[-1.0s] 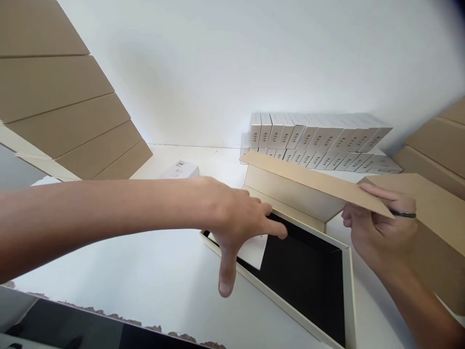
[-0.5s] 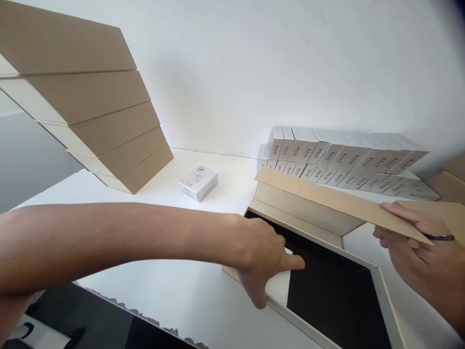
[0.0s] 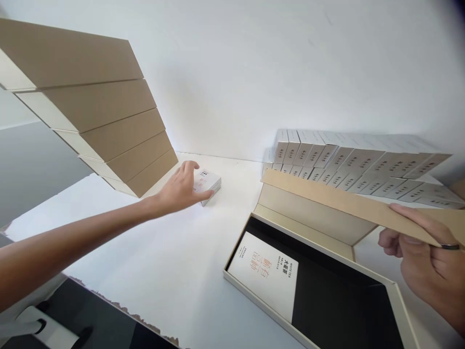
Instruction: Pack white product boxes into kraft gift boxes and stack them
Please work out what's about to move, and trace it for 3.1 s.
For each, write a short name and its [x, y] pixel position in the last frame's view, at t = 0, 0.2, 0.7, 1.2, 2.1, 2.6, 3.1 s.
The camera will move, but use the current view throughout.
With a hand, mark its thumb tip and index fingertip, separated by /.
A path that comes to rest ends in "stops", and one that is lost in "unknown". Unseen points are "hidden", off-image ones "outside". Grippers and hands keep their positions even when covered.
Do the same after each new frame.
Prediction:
kraft gift box with black lining: [320, 267] [320, 267] [314, 271] [324, 281] [319, 255] [316, 243] [313, 240]
pair of white product boxes: [206, 185] [206, 185] [217, 203] [265, 224] [429, 348] [367, 341] outside
left hand: [214, 194]/[202, 176] [211, 199]/[197, 179] [214, 231]/[207, 181] [255, 262]/[252, 189] outside/[394, 281] outside/[357, 296] outside/[361, 310]

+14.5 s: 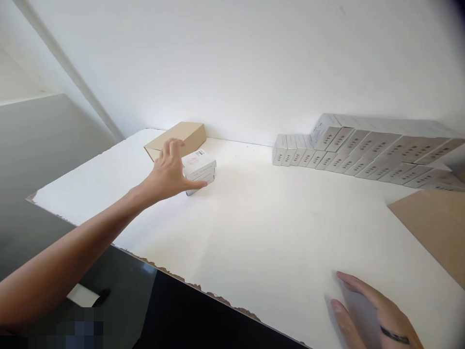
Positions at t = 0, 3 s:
bunch of white product boxes: [199, 169] [192, 175]

